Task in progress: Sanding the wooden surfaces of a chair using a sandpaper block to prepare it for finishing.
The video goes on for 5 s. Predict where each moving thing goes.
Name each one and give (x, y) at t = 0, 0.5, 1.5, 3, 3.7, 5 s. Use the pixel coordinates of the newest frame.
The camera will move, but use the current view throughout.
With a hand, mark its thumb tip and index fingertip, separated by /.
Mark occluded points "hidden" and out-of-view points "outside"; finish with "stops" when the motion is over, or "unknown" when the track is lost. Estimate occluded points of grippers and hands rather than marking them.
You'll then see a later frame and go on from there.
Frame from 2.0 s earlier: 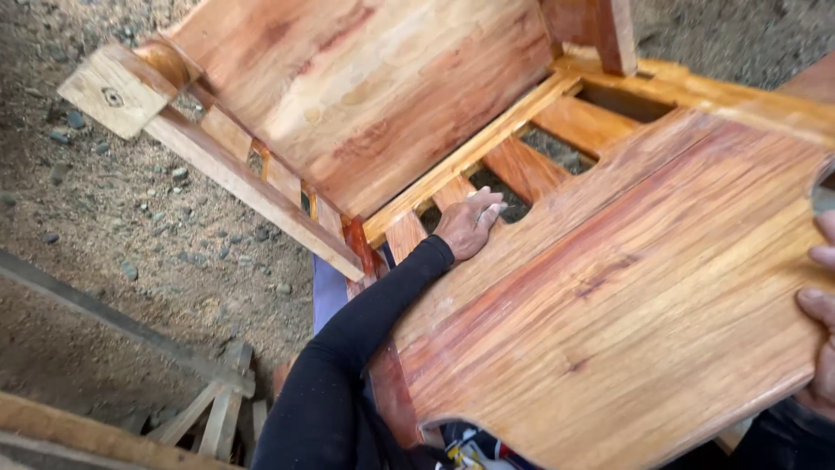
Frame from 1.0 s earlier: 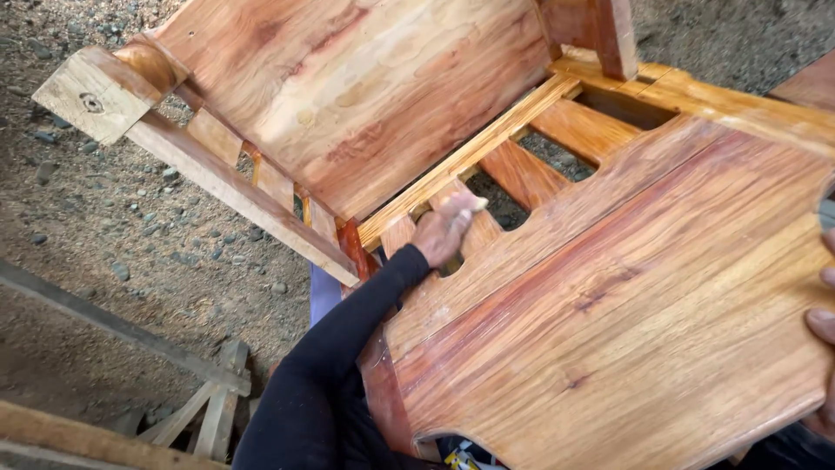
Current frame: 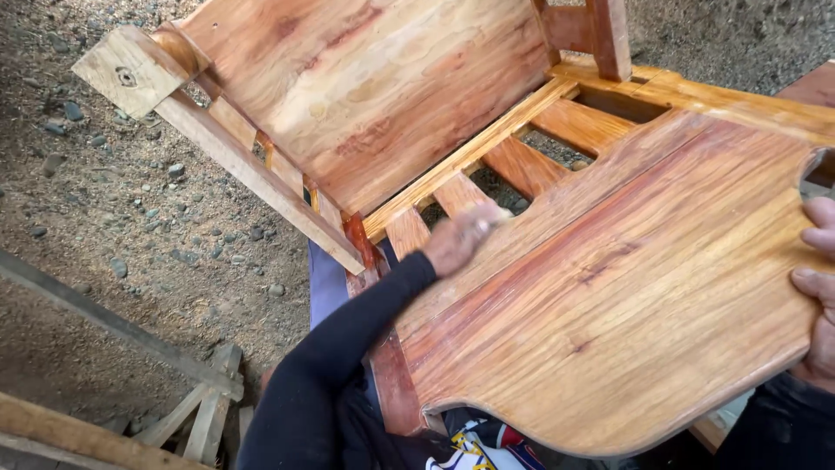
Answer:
reddish wooden armchair with slatted back: (470, 163) (462, 166) (463, 229) (460, 230) (455, 223) (424, 175)
small folded yellowish sandpaper: (501, 215) (462, 202) (589, 302) hidden hidden hidden
left hand: (482, 221)/(493, 207) (457, 218)/(463, 205) (547, 339)/(571, 305) (569, 434)/(553, 408) (696, 269)/(706, 222) (611, 210)/(614, 192)
right hand: (799, 281)/(801, 236) (798, 283)/(796, 238) (756, 280)/(760, 247) (691, 141)/(658, 135) (751, 167)/(728, 163) (745, 51)/(747, 59)

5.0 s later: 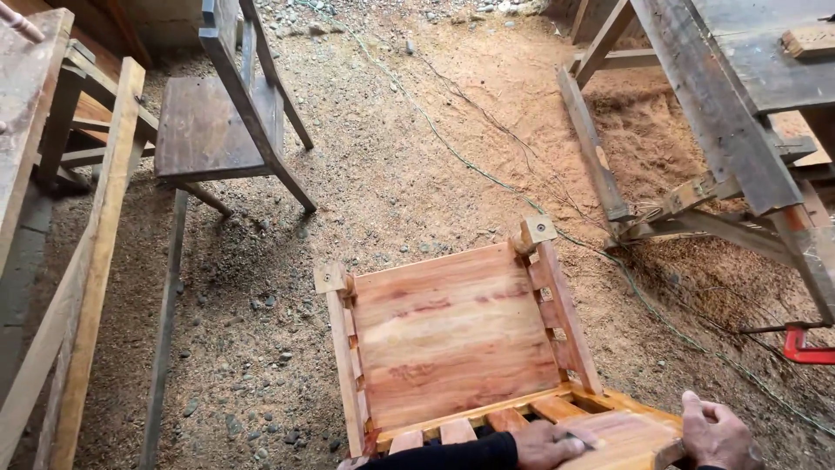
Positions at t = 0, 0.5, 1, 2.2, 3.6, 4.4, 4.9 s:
reddish wooden armchair with slatted back: (470, 398) (470, 414) (478, 423) (497, 400) (482, 424) (483, 411) (486, 410)
small folded yellowish sandpaper: hidden hidden outside (477, 408) (508, 450) (501, 433) (503, 432)
left hand: (582, 451)/(591, 449) (569, 465)/(573, 466) outside (469, 414)/(470, 411) (496, 454)/(508, 456) (498, 436)/(504, 434) (498, 438)/(504, 437)
right hand: (684, 397)/(696, 409) (694, 406)/(703, 420) (705, 453)/(712, 463) (655, 430)/(655, 438) outside outside outside

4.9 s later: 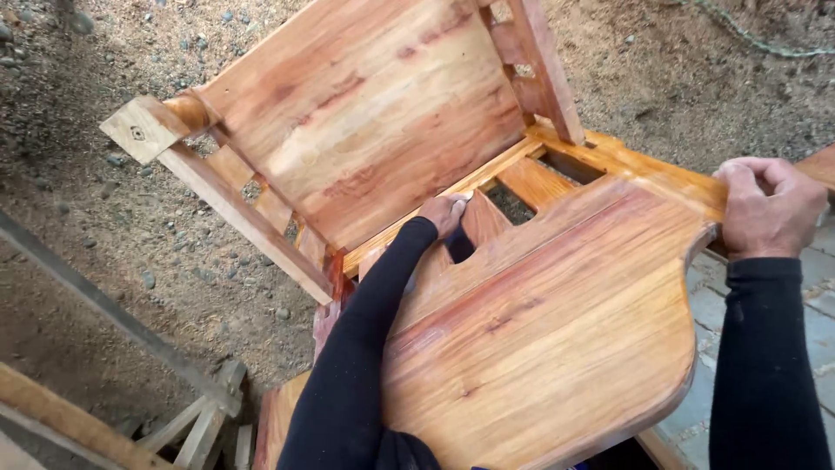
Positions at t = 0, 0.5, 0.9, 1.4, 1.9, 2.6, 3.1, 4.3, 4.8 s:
reddish wooden armchair with slatted back: (441, 198) (432, 204) (434, 205) (429, 211) (436, 208) (435, 203) (434, 206) (436, 207) (465, 198)
small folded yellowish sandpaper: (466, 196) (479, 195) (485, 200) (498, 211) (506, 229) (493, 231) (467, 204) (529, 182) (509, 158)
left hand: (462, 205)/(468, 199) (468, 200)/(475, 195) (471, 199)/(467, 210) (486, 219)/(502, 212) (488, 235)/(496, 228) (478, 236)/(488, 228) (464, 217)/(470, 209) (519, 190)/(519, 188) (502, 164)/(496, 172)
right hand: (734, 176)/(725, 174) (727, 172)/(720, 172) (723, 172)/(717, 173) (721, 166)/(717, 168) (719, 172)/(715, 172) (722, 169)/(713, 171) (720, 160)/(714, 158) (711, 151)/(709, 155) (731, 149)/(725, 149)

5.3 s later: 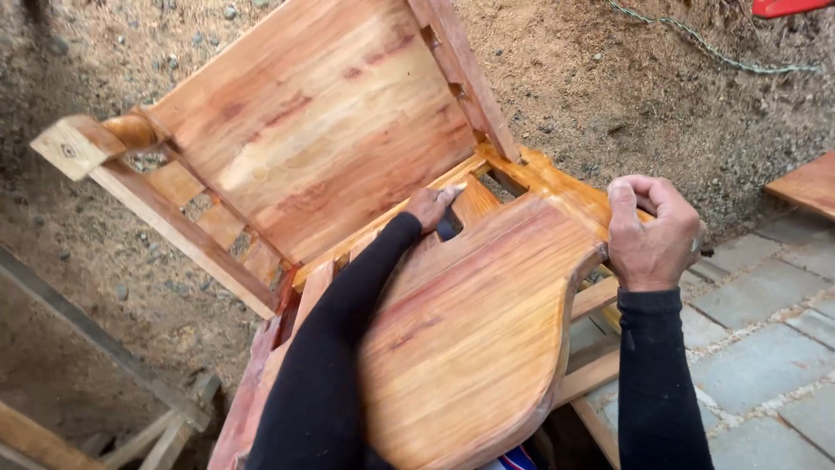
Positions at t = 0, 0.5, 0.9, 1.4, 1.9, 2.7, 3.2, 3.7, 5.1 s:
reddish wooden armchair with slatted back: (389, 217) (385, 213) (389, 208) (387, 204) (383, 203) (387, 200) (392, 199) (391, 205) (384, 221)
small folded yellowish sandpaper: (458, 187) (465, 176) (477, 179) (478, 178) (469, 170) (473, 167) (490, 171) (511, 192) (547, 181)
left hand: (453, 189)/(448, 202) (464, 180)/(470, 176) (475, 183)/(471, 192) (477, 186)/(481, 190) (472, 172)/(472, 174) (469, 164)/(474, 166) (485, 181)/(495, 176) (496, 194)/(507, 190) (541, 185)/(548, 179)

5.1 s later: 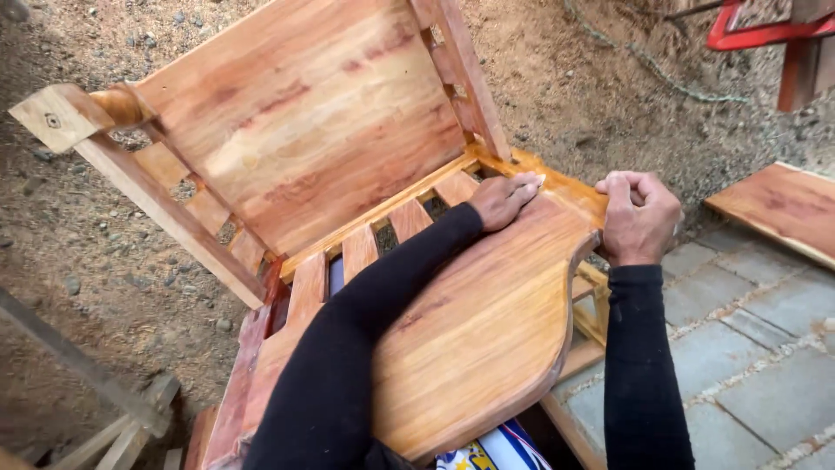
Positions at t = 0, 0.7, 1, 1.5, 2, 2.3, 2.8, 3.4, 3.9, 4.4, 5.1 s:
reddish wooden armchair with slatted back: (381, 214) (382, 209) (383, 222) (404, 250) (466, 250) (480, 272) (450, 227) (482, 233) (539, 185) (544, 164) (622, 131)
small folded yellowish sandpaper: (538, 179) (569, 208) (475, 241) (594, 402) (560, 315) (544, 273) (521, 214) (557, 271) (552, 269) (608, 174) (680, 51)
left hand: (533, 183)/(537, 177) (540, 226)/(554, 214) (474, 267)/(487, 253) (571, 441)/(595, 400) (613, 346)/(593, 343) (570, 275)/(556, 268) (585, 257)/(558, 246) (629, 298)/(607, 251) (594, 259)/(565, 240) (639, 186)/(602, 173) (611, 258)/(585, 255)
right hand: (621, 171)/(613, 178) (653, 160)/(620, 164) (653, 162)/(623, 166) (653, 162)/(619, 181) (635, 173)/(631, 162) (648, 178)/(636, 169) (642, 140)/(623, 133) (644, 156)/(615, 170) (648, 54)/(629, 70) (656, 82)/(635, 93) (691, 46)/(656, 53)

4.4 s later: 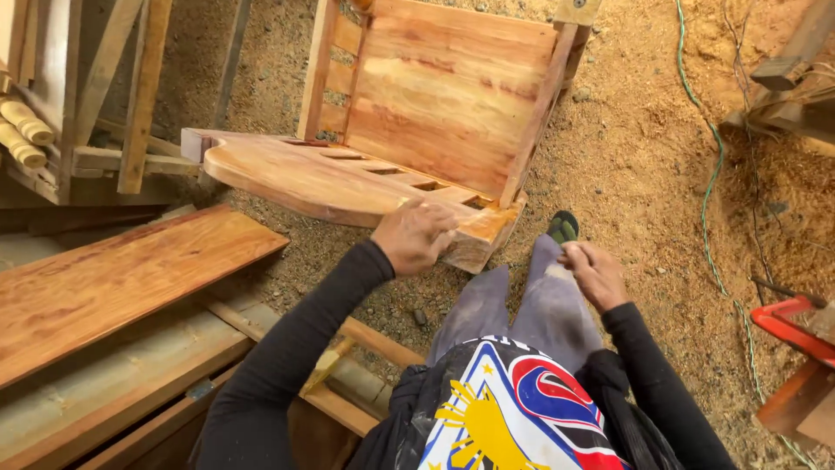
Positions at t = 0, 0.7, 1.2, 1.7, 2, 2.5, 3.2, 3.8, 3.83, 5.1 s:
reddish wooden armchair with slatted back: (411, 163) (421, 155) (430, 129) (438, 130) (438, 124) (428, 116) (427, 107) (434, 121) (434, 120) (454, 156)
small folded yellowish sandpaper: (436, 208) (554, 205) (491, 215) (500, 205) (475, 224) (483, 205) (482, 197) (491, 204) (495, 203) (483, 234)
left hand: (446, 236)/(445, 216) (335, 177)/(330, 165) (323, 189)/(320, 178) (335, 189)/(332, 178) (333, 189)/(330, 178) (329, 188)/(325, 178) (332, 187)/(327, 175) (330, 184)/(327, 172) (329, 184)/(327, 172) (337, 169)/(339, 160)
right hand: (575, 248)/(567, 249) (554, 203)/(547, 196) (507, 218)/(490, 216) (511, 217)/(492, 212) (502, 222)/(481, 221) (493, 210)/(485, 206) (492, 204)/(481, 202) (509, 220)/(491, 213) (513, 218)/(495, 210) (529, 238)/(504, 224)

